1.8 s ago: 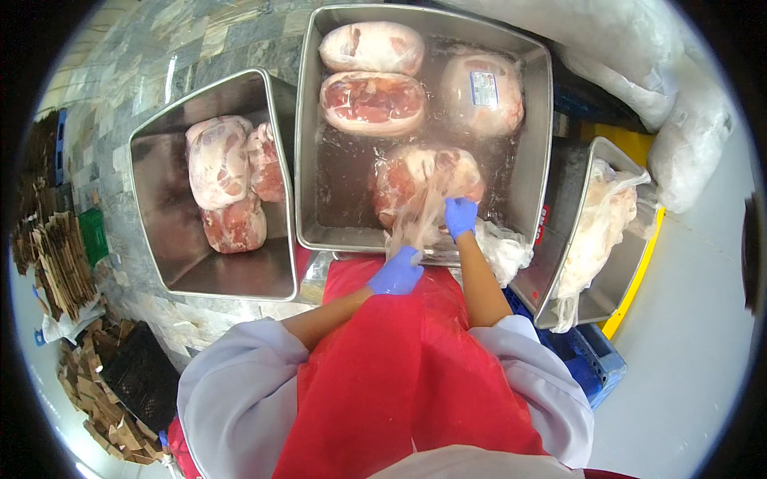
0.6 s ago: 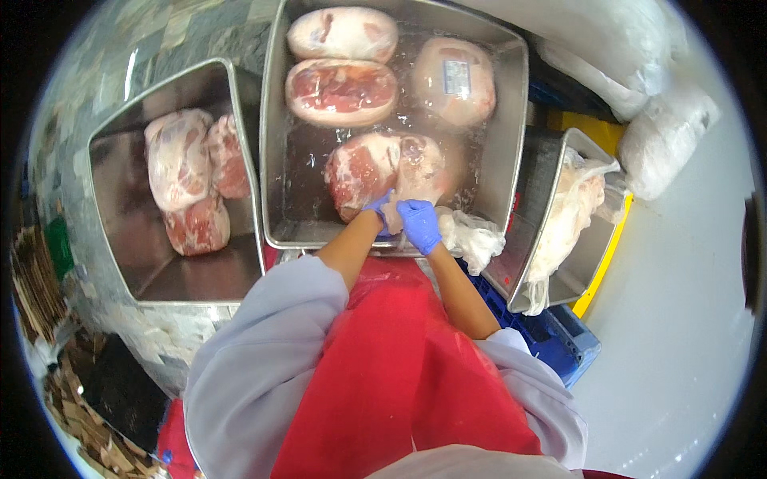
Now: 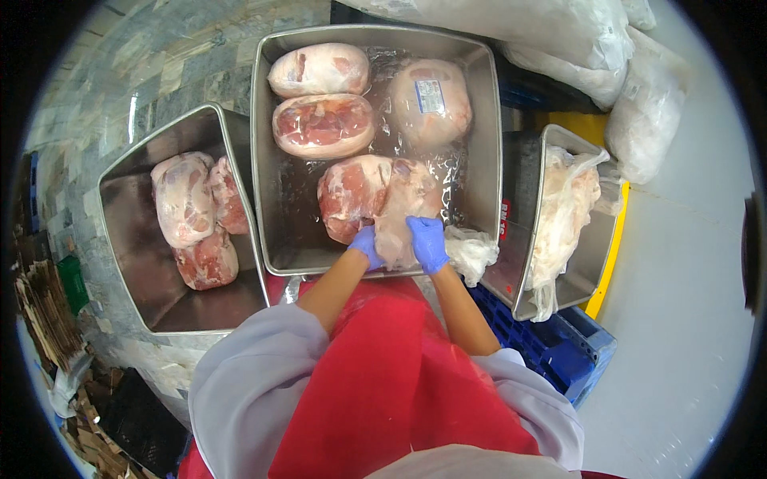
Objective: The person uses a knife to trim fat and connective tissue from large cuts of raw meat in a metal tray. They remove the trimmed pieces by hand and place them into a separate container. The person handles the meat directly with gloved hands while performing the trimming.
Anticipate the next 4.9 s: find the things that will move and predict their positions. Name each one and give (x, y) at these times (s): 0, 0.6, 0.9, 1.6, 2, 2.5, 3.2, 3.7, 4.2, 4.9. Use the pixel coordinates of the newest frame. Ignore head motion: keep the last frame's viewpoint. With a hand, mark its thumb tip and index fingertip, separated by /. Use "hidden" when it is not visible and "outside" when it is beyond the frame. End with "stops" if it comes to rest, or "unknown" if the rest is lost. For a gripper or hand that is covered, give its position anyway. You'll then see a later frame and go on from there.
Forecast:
large raw pork cut: (374, 198) (373, 171) (421, 70) (398, 80) (416, 87) stops
clear plastic meat wrap: (403, 213) (421, 208) (426, 134) (441, 91) (424, 116) stops
left hand: (385, 224)/(397, 225) (384, 163)/(410, 165) (397, 81)/(415, 90) (464, 100)/(449, 71) (389, 211)/(387, 202) (334, 212)/(334, 206) (357, 216)/(360, 195) (339, 213)/(341, 189) (406, 260)/(402, 247) (426, 271)/(420, 269)
right hand: (405, 219)/(405, 235) (470, 164)/(456, 169) (483, 95)/(469, 98) (474, 87)/(469, 78) (467, 161)/(468, 153) (487, 236)/(481, 231) (485, 366)/(479, 362) (445, 407)/(442, 402) (482, 466)/(480, 464) (496, 457)/(493, 461)

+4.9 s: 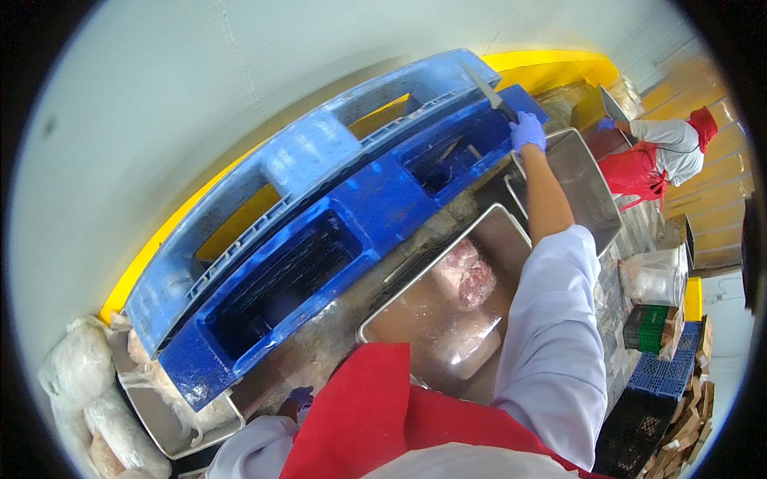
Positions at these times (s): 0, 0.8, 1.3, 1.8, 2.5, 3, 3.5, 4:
large raw pork cut: outside outside outside outside (244, 478) outside outside outside
clear plastic meat wrap: outside outside outside outside (233, 468) (244, 472) outside outside
black-handled knife: (493, 97) (265, 408) outside outside outside outside outside outside
left hand: (312, 385)/(313, 392) (309, 430)/(305, 407) outside outside outside outside outside outside
right hand: (508, 121)/(518, 118) (304, 413)/(305, 415) outside outside outside outside outside outside

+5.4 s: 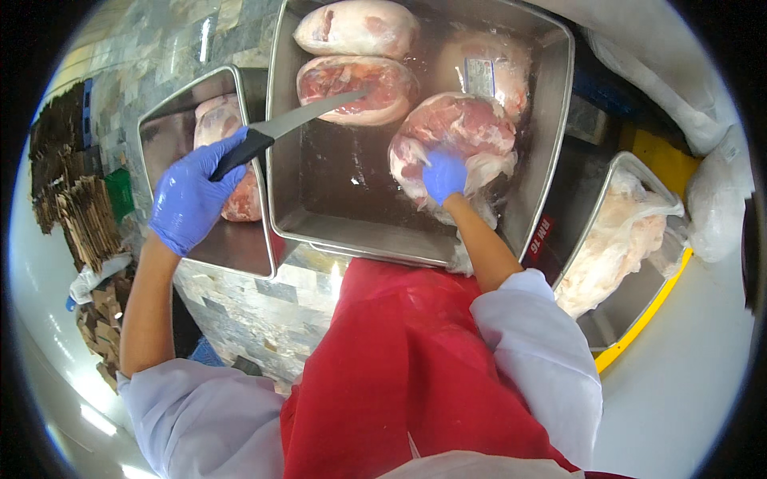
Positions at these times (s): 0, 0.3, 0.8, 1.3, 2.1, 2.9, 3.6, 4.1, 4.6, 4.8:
large raw pork cut: (453, 144) (448, 178) (461, 189) (451, 178) (471, 79) (459, 90) (458, 94) (479, 91) (488, 84) (483, 91)
clear plastic meat wrap: (477, 177) (478, 191) (473, 239) (424, 184) (525, 44) (466, 45) hidden hidden (517, 49) (517, 49)
black-handled knife: (283, 125) (302, 170) (432, 130) (397, 155) (393, 142) (431, 56) (472, 55) (461, 66) (445, 78) (434, 74)
left hand: (234, 173)/(237, 136) (277, 207)/(273, 179) (415, 170)/(405, 162) (415, 183)/(430, 182) (361, 189)/(358, 156) (394, 76)/(388, 54) (439, 65)/(438, 47) (446, 88)/(432, 69) (432, 111)/(418, 87) (406, 101)/(405, 76)
right hand: (429, 164)/(428, 161) (464, 206)/(465, 206) (486, 252)/(486, 250) (472, 202)/(469, 198) (544, 45)/(544, 45) (514, 22)/(518, 21) (506, 21)/(511, 22) (509, 22)/(515, 25) (525, 44)/(529, 42) (532, 64)/(537, 65)

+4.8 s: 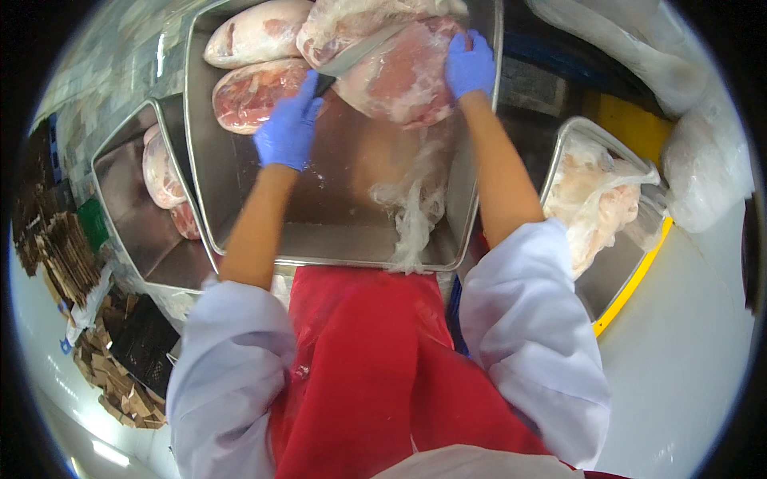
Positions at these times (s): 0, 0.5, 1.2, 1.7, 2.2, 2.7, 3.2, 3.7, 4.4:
large raw pork cut: (400, 73) (371, 81) (379, 85) (380, 87) (413, 83) (390, 87) (377, 86) stops
clear plastic meat wrap: (386, 14) (386, 14) (415, 32) (397, 26) (421, 26) (453, 28) (432, 24) (421, 37) (418, 30)
black-handled knife: (340, 66) (323, 72) (325, 66) (326, 49) (352, 59) (342, 58) (339, 50) (330, 55) (339, 51)
left hand: (314, 101)/(310, 74) (291, 103)/(292, 72) (295, 95)/(294, 67) (312, 73)/(307, 52) (330, 91)/(326, 65) (322, 86)/(319, 60) (304, 69)/(308, 49) (296, 76)/(301, 51) (311, 73)/(318, 48)
right hand: (456, 33)/(466, 34) (429, 80)/(464, 70) outside outside outside (455, 4)/(470, 10) (470, 18)/(498, 12) (441, 43)/(456, 42) (386, 1)/outside

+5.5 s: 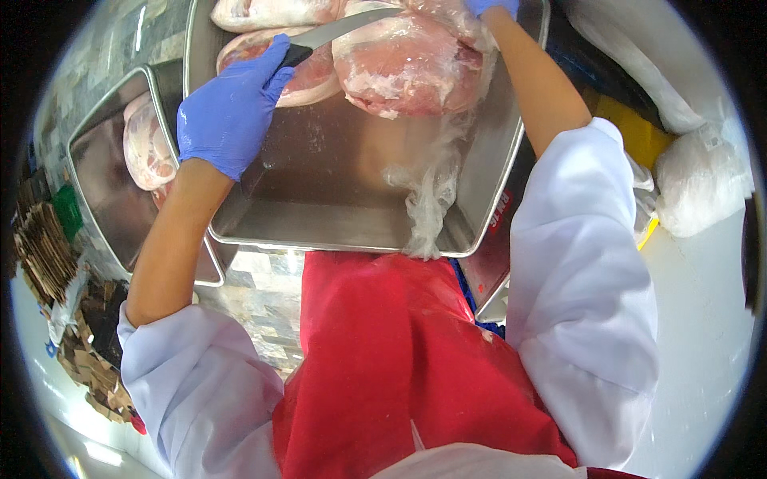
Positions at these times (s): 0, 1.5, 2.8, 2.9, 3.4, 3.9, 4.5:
black-handled knife: (321, 37) (353, 59) (345, 35) (343, 41) (348, 52) (352, 37) (357, 41)
left hand: (286, 72)/(284, 42) (335, 96)/(329, 62) (315, 66)/(313, 37) (321, 75)/(317, 43) (330, 88)/(326, 57) (322, 66)/(324, 34) (334, 76)/(336, 41)

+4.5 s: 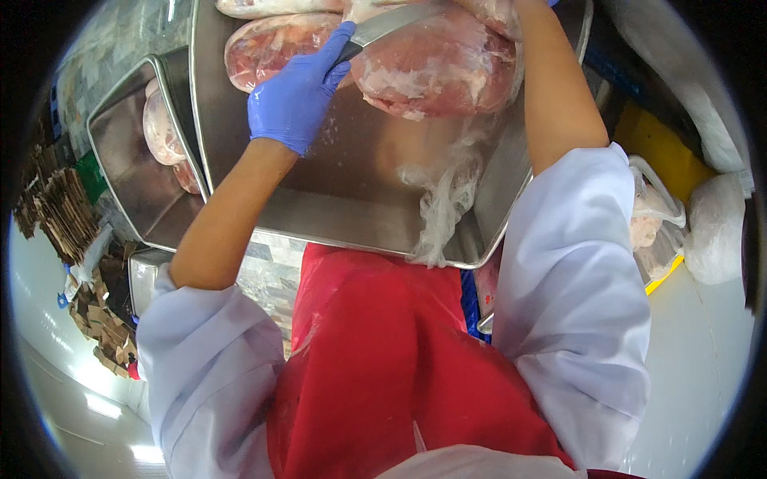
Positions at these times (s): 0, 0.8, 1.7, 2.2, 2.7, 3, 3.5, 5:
large raw pork cut: (434, 62) (437, 56) (443, 64) (450, 60) (446, 69) (452, 59) (451, 60) (441, 58)
clear plastic meat wrap: (496, 17) (506, 20) (512, 22) (513, 13) (517, 25) (519, 15) (521, 19) outside
black-handled knife: (373, 31) (340, 16) (360, 23) (363, 17) (366, 26) (358, 24) (343, 9) (371, 2)
left hand: (347, 70)/(349, 31) (304, 50)/(313, 11) (327, 55)/(337, 25) (330, 51)/(342, 13) (340, 54)/(347, 24) (325, 61)/(334, 27) (309, 40)/(318, 6) (339, 32)/outside

